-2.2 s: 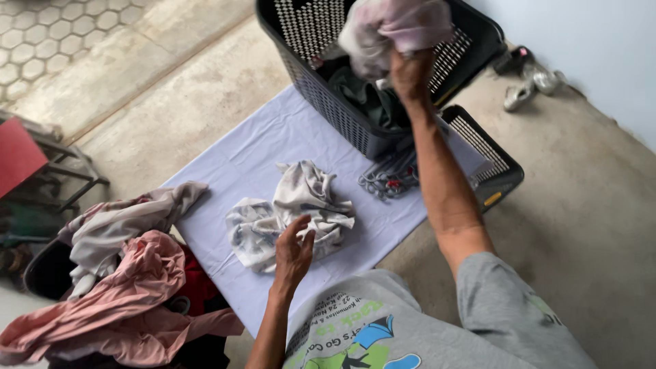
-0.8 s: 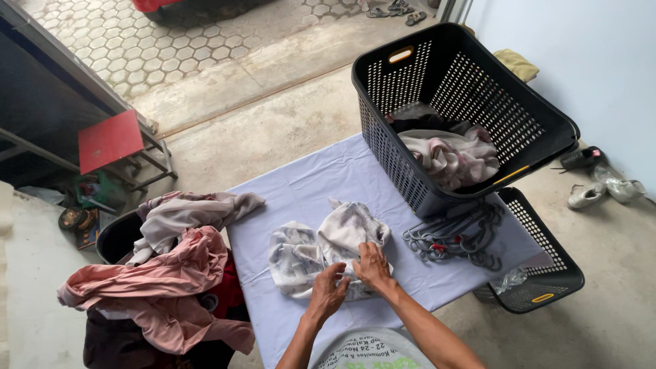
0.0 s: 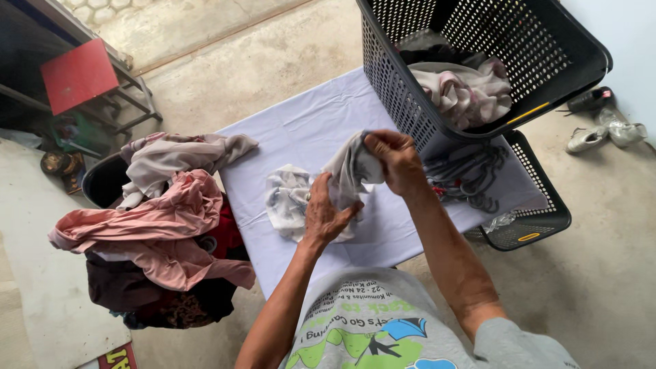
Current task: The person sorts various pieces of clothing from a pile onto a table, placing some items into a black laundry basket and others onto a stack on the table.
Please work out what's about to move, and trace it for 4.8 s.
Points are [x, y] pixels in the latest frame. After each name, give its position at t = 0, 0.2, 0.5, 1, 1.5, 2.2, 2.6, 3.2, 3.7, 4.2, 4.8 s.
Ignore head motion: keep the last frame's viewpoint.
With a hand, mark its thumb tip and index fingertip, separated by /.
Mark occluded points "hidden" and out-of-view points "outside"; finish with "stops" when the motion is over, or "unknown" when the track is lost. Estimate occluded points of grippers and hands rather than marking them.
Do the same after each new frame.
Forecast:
white and grey floral cloth: [330, 190] [346, 166] [352, 148] [343, 150] [333, 196] [329, 186] [343, 190] [329, 206] [341, 199] [345, 192] [367, 202]
left hand: [359, 205]/[327, 172] [341, 187]/[329, 169] [284, 160]/[285, 153] [301, 148]/[306, 155] [322, 147]/[327, 149] [342, 193]/[335, 177] [301, 188]/[302, 184] [303, 174]/[314, 172] [337, 203]/[337, 188] [336, 196]/[324, 166] [347, 210]/[328, 180]
right hand: [369, 140]/[363, 140] [393, 106]/[388, 107] [443, 67]/[436, 75] [388, 113]/[402, 103] [340, 200]/[339, 192] [339, 183]/[356, 194] [384, 155]/[394, 177] [346, 200]/[341, 197] [363, 181]/[350, 162] [387, 185]/[346, 190] [397, 182]/[367, 178]

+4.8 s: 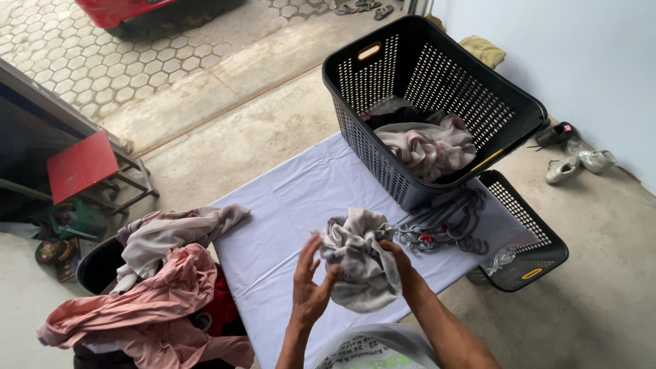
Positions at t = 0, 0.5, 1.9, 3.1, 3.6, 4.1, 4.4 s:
white and grey floral cloth: [360, 258] [356, 272] [394, 191] [421, 146] stops
pink long-sleeved shirt: [149, 313] [149, 313] [149, 313] [149, 313] [149, 313] [129, 334] [125, 327]
left hand: [339, 268]/[320, 240] [336, 250]/[335, 238] [345, 254]/[331, 231] [284, 273]/[284, 267] [220, 295]/[215, 295] [191, 290]/[177, 292] [181, 288]/[173, 290]
right hand: [386, 236]/[359, 234] [368, 249]/[350, 245] [433, 189]/[417, 176] [303, 268]/[298, 252] [290, 298]/[284, 291] [295, 314]/[290, 307] [293, 313]/[292, 306]

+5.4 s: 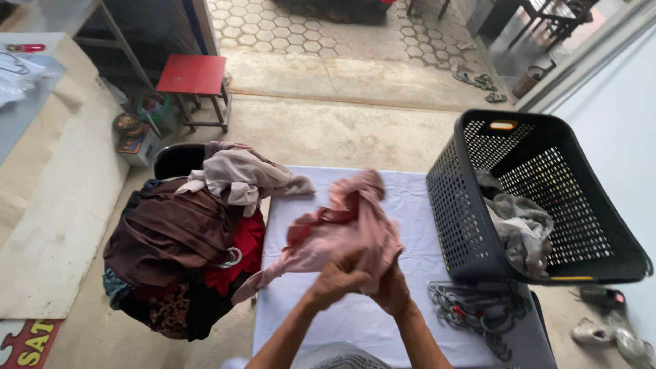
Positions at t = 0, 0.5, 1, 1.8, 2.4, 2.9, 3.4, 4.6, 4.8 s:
pink long-sleeved shirt: [343, 234] [395, 265] [418, 258] [387, 260] [388, 261] [397, 253] [417, 226] [406, 221] [416, 230]
left hand: [367, 276]/[362, 269] [383, 277]/[383, 260] [376, 247]/[378, 243] [363, 256]/[367, 251] [363, 226]/[375, 226] [404, 283]/[384, 258] [367, 201]/[370, 195] [330, 189]/[339, 194] [358, 229]/[363, 223]
right hand: [385, 255]/[356, 256] [449, 255]/[421, 239] [476, 244]/[457, 229] [411, 262]/[409, 254] [413, 264]/[418, 225] [408, 243]/[401, 235] [485, 200]/[481, 203] [528, 193]/[527, 194] [503, 197]/[504, 196]

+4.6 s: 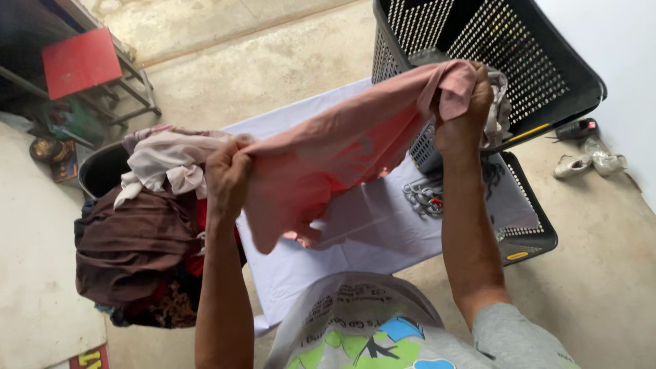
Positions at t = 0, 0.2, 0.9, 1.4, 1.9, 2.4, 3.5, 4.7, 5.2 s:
pink long-sleeved shirt: [338, 154] [351, 160] [336, 171] [371, 159] [323, 203] [309, 172] [344, 176] [321, 125] [321, 183]
left hand: [245, 151]/[259, 153] [290, 184]/[294, 175] [304, 172]/[269, 143] [301, 191]/[305, 198] [295, 162]/[303, 145] [263, 148]/[248, 120] [333, 164]/[326, 162] [212, 73]/[204, 73] [264, 180]/[258, 176]
right hand: [455, 73]/[456, 74] [431, 88]/[434, 86] [349, 134]/[338, 136] [412, 76]/[401, 78] [336, 180]/[336, 166] [361, 160]/[361, 169] [335, 202]/[369, 144] [428, 48]/[421, 44] [379, 156]/[373, 150]

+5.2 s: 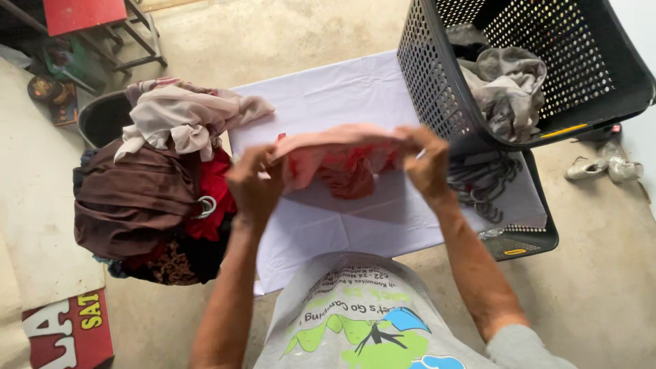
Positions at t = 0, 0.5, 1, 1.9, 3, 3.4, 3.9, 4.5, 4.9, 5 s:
pink long-sleeved shirt: [340, 159] [332, 178] [331, 186] [325, 190] [346, 180] [351, 191] [457, 91] [469, 28] stops
left hand: [282, 147]/[276, 143] [299, 221]/[301, 217] [311, 241]/[309, 235] [342, 196]/[336, 189] [327, 183]/[345, 181] [332, 187]/[342, 178] [360, 198]/[358, 191] [342, 207]/[339, 204] [301, 191]/[299, 186] [280, 191]/[273, 183]
right hand: [404, 137]/[399, 131] [368, 212]/[363, 206] [360, 229]/[359, 224] [337, 237]/[369, 177] [392, 186]/[391, 173] [392, 203]/[384, 185] [529, 110]/[500, 97] [393, 154]/[393, 137] [312, 199]/[306, 173] [296, 201]/[288, 175]

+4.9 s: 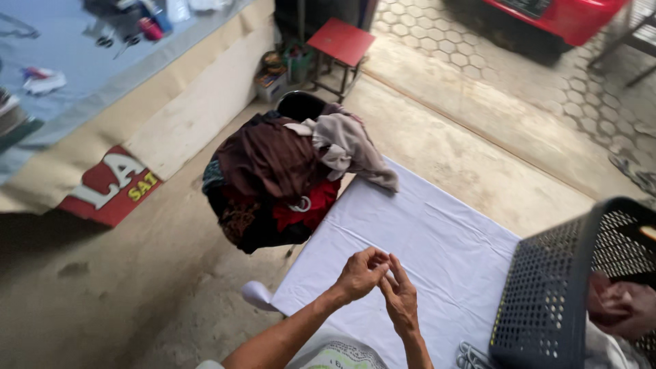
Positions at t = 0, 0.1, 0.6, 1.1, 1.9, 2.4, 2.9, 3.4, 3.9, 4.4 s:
brown garment: [269, 156] [269, 156] [258, 157] [252, 158] [262, 155] [261, 154] [262, 148] [253, 151] stops
teal patterned garment: [212, 174] [212, 174] [212, 174] [212, 174] [212, 174] [212, 174] [243, 181] [230, 186] [213, 182] [213, 182]
red garment: [310, 208] [310, 208] [310, 208] [310, 208] [310, 208] [310, 208] [310, 208] [310, 208] [310, 208] [296, 205]
left hand: [386, 266]/[385, 260] [370, 250]/[368, 240] [279, 193]/[267, 199] [316, 168]/[309, 171] [282, 185]/[279, 194] [291, 181]/[291, 190] [284, 192]/[284, 196] [267, 191]/[266, 195] [263, 179]/[260, 176] [271, 177]/[272, 175]
right hand: [381, 278]/[392, 256] [370, 268]/[380, 245] [311, 232]/[309, 216] [330, 272]/[329, 262] [334, 264]/[335, 245] [311, 195]/[315, 180] [311, 168]/[308, 163] [304, 172]/[301, 164] [303, 176]/[298, 169] [304, 181]/[300, 174]

